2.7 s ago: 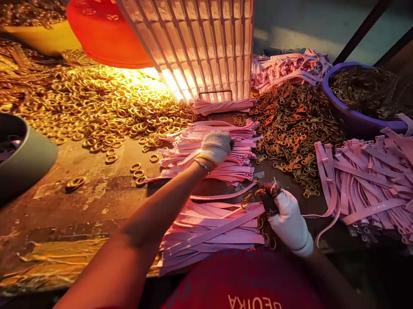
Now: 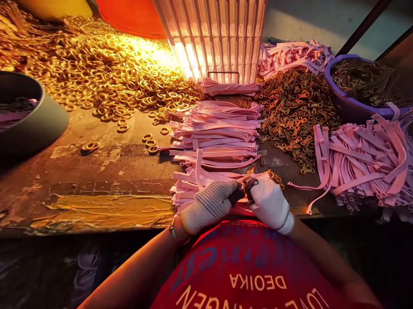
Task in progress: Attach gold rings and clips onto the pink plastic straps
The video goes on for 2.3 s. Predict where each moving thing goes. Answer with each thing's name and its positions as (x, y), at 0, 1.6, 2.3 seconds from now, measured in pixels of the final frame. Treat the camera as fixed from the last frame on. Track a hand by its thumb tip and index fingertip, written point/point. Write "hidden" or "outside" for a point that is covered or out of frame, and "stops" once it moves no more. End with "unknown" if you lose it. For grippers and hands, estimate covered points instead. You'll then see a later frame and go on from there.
handful of brass clips: (249, 185) (254, 170) (261, 159)
right hand: (256, 192)/(252, 191) (256, 171)/(257, 172) (257, 159)/(258, 162)

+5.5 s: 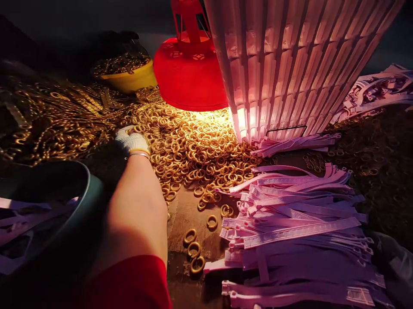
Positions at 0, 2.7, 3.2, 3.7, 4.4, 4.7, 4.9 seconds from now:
handful of gold rings: hidden hidden hidden (208, 231) outside outside outside

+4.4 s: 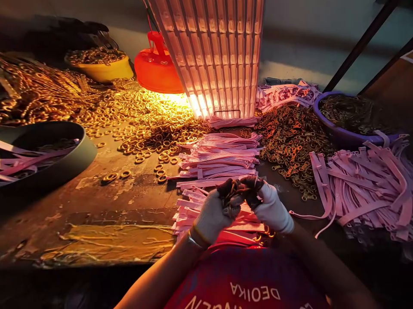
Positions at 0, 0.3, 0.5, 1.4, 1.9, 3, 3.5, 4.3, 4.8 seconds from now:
handful of gold rings: (230, 206) (233, 208) (230, 209) (218, 196) (223, 208) (226, 222) (228, 220) (229, 219) hidden
handful of brass clips: (252, 186) (255, 187) (257, 183) (257, 186) (249, 187) (245, 209) (276, 193) (250, 201) hidden
left hand: (229, 182)/(238, 186) (237, 187)/(244, 187) (239, 193)/(245, 189) (225, 183)/(229, 179) (232, 190)/(233, 194) (238, 201)/(235, 209) (243, 191)/(247, 189) (241, 200)/(237, 213) (239, 222)/(249, 214)
right hand: (244, 194)/(239, 184) (244, 192)/(247, 184) (246, 187)/(249, 179) (249, 192)/(248, 185) (240, 186)/(244, 186) (245, 213)/(245, 210) (272, 195)/(270, 195) (258, 210)/(253, 209) unknown

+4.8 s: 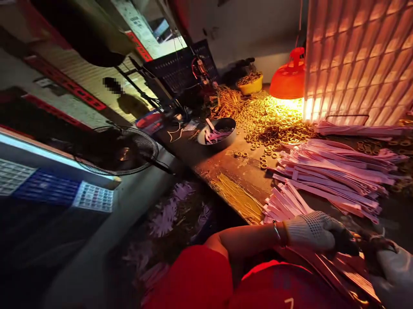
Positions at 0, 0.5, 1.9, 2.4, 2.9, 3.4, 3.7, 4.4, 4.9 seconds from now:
handful of gold rings: hidden hidden (300, 210) (323, 233) hidden hidden hidden hidden hidden
handful of brass clips: hidden hidden outside (396, 242) (365, 235) (358, 244) (395, 240) (378, 240) (361, 241)
left hand: (334, 249)/(352, 250) (329, 252)/(343, 255) (314, 198)/(313, 206) (341, 218)/(350, 226) (347, 218)/(348, 216) (346, 231)/(345, 232) (362, 216)/(362, 218) (340, 211)/(343, 217) (353, 234)/(340, 238)

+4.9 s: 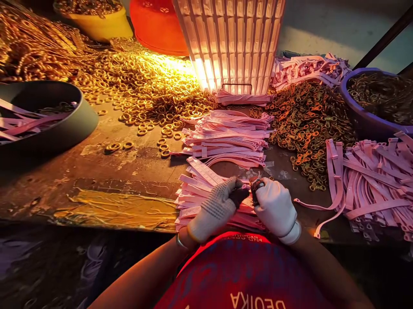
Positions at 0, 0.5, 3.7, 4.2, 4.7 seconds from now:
handful of brass clips: (256, 187) (256, 182) (264, 188) (268, 189) (262, 189)
left hand: (249, 187)/(243, 194) (248, 189)/(242, 201) (248, 195)/(249, 199) (248, 194)/(254, 191) (242, 191)/(250, 185)
right hand: (261, 188)/(257, 193) (257, 195)/(254, 189) (252, 194)/(253, 182) (256, 192)/(259, 180) (250, 196)/(252, 188)

